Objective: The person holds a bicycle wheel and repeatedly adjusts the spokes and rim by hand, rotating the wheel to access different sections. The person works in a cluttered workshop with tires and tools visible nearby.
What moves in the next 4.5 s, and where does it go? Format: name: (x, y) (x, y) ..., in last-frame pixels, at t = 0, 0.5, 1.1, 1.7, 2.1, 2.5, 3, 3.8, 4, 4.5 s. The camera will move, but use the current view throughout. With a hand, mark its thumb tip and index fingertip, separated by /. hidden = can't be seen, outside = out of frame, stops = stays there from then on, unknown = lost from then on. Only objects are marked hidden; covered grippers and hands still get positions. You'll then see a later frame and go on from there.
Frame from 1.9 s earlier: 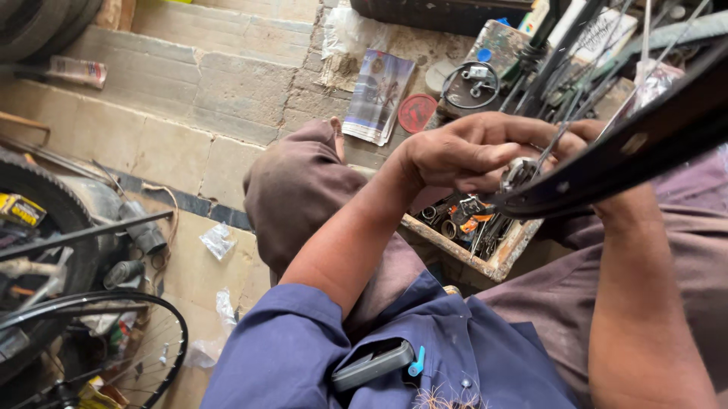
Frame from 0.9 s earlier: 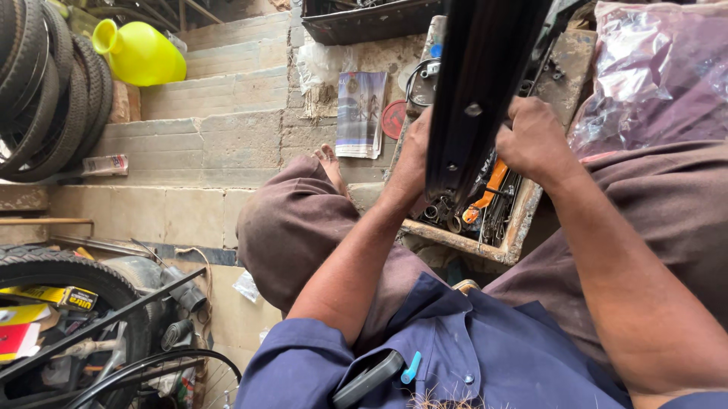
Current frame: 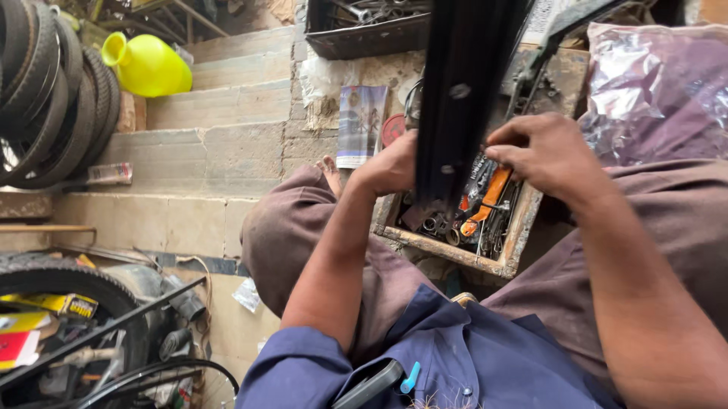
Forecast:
black spoked bicycle wheel: (469, 80) (501, 98) (456, 106) (489, 107) (484, 105) (489, 115) (512, 108) (504, 104) (492, 107) (463, 113)
round silver spoke wrench: hidden hidden (489, 141) hidden hidden hidden hidden hidden hidden (502, 134)
left hand: (453, 176)/(468, 143) (460, 139)/(460, 128) (435, 142)/(455, 128) (471, 159)/(473, 131) (455, 141)/(452, 123) (465, 141)/(465, 113) (469, 129)/(474, 123) (466, 127)/(466, 116) (459, 143)/(460, 118) (453, 165)/(446, 138)
right hand: (490, 156)/(490, 146) (488, 153)/(489, 146) (483, 139)/(480, 125) (479, 156)/(482, 153) (472, 132)/(475, 128) (483, 144)/(482, 144) (481, 171)/(486, 148) (477, 159)/(482, 151) (468, 157)/(475, 150) (500, 130)/(506, 109)

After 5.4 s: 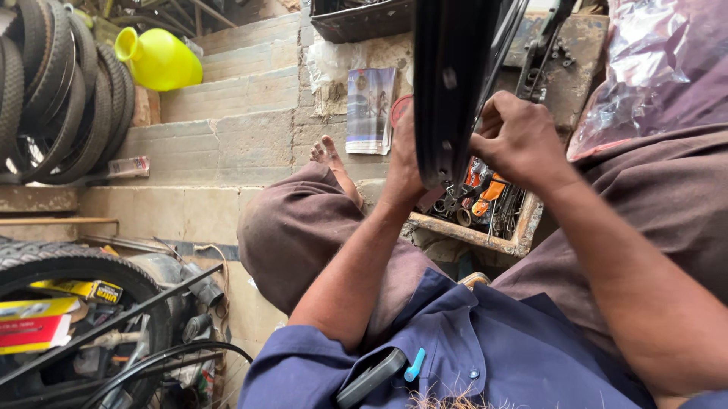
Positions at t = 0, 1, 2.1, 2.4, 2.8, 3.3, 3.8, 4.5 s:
black spoked bicycle wheel: (461, 74) (503, 21) outside stops
round silver spoke wrench: hidden hidden (524, 70) outside (632, 25) hidden hidden hidden
left hand: (463, 139)/(442, 99) (466, 97)/(468, 73) (269, 153)/(261, 160) (276, 160)/(277, 176) (270, 163)/(265, 181) (272, 178)/(276, 155) (270, 171)/(257, 182) (325, 166)/(297, 157)
right hand: (462, 137)/(484, 124) (484, 118)/(492, 106) (530, 58)/(535, 43) outside (598, 39)/(602, 12) (582, 58)/(585, 39) (597, 55)/(615, 23) (606, 46)/(617, 20)

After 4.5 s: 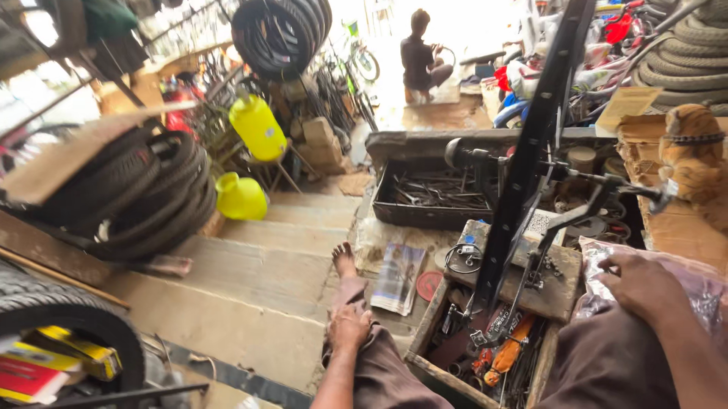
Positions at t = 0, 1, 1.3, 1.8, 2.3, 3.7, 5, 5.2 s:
left hand: (374, 306)/(353, 294) (372, 311)/(353, 303) (374, 318)/(356, 309) (375, 313)/(335, 316) (372, 323)/(354, 315) (439, 390)/(434, 395) (446, 393)/(442, 390) (455, 399)/(444, 389)
right hand: (590, 274)/(594, 261) (590, 273)/(587, 259) (606, 283)/(607, 267) unknown

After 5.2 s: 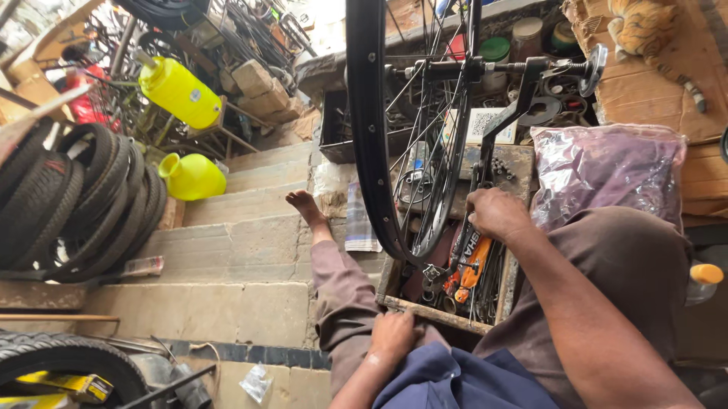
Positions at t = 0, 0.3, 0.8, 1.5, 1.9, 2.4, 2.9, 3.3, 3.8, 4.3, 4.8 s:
black spoked bicycle wheel: (415, 85) (415, 85) (415, 85) (421, 168) (432, 175) (442, 177) (437, 176) (417, 183) (410, 185) (396, 168) (401, 139)
round silver spoke wrench: hidden hidden hidden hidden hidden hidden hidden hidden (461, 211) (445, 207) (466, 184)
left hand: (421, 327)/(411, 321) (405, 342)/(400, 336) (313, 174)/(322, 154) (389, 196)/(384, 184) (407, 257)/(406, 248) (448, 263)/(429, 247) (439, 254)/(429, 251) (418, 252)/(389, 236) (407, 210)/(414, 200) (441, 197)/(449, 192) (452, 228)/(440, 217)
right hand: (470, 216)/(470, 211) (472, 219)/(474, 212) (457, 213)/(477, 207) (461, 216)/(480, 211) (457, 224)/(483, 219) (460, 220)/(487, 223) (456, 218)/(490, 220) (455, 220)/(490, 225) (463, 211)/(463, 200) (447, 216)/(448, 202) (454, 183)/(465, 168)

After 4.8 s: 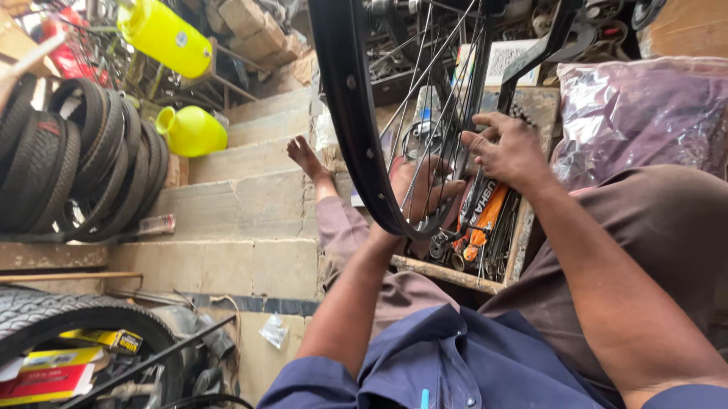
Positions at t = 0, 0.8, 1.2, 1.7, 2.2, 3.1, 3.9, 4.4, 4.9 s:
black spoked bicycle wheel: (404, 85) (370, 121) (354, 134) (352, 140) (341, 143) (368, 144) (350, 143) stops
round silver spoke wrench: (478, 137) (439, 172) (420, 188) (435, 199) (424, 208) (415, 215) (434, 199) (433, 204) (419, 214)
left hand: (460, 188)/(447, 175) (453, 190)/(437, 186) (425, 181)/(432, 171) (427, 202)/(441, 182) (424, 221)/(431, 199) (425, 214)/(448, 178) (430, 196)/(435, 184) (431, 202)/(442, 190) (410, 203)/(437, 194)
right hand: (463, 137)/(477, 118) (471, 95)/(469, 96) (435, 127)/(456, 106) (435, 129)/(453, 115) (432, 133)/(452, 118) (439, 131)/(446, 133) (452, 120)/(473, 102) (452, 123)/(469, 112) (446, 130)/(461, 119)

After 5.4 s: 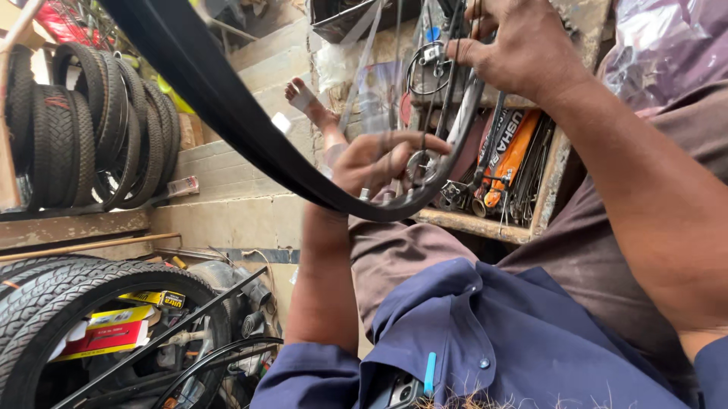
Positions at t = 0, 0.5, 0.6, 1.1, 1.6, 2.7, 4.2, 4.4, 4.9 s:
black spoked bicycle wheel: (330, 91) (338, 88) (338, 89) (335, 101) (340, 104) (332, 94) (390, 119) (400, 98) (461, 58)
round silver spoke wrench: (423, 169) (397, 132) (406, 120) (439, 154) (397, 181) (434, 141) (522, 80) (534, 80) hidden
left hand: (422, 156)/(445, 149) (384, 143)/(403, 118) (400, 120)/(413, 99) (451, 156)/(436, 132) (375, 164)/(435, 127) (447, 130)/(440, 116) (299, 65)/(332, 50) (326, 81)/(374, 89) (426, 166)/(401, 145)
right hand: (449, 50)/(473, 18) (445, 56)/(459, 42) (445, 58)/(457, 55) (475, 6)/(477, 19) (436, 35)/(449, 75) (437, 58)/(459, 46) (523, 66)/(525, 51) (530, 81)/(536, 73) (487, 105)/(505, 109)

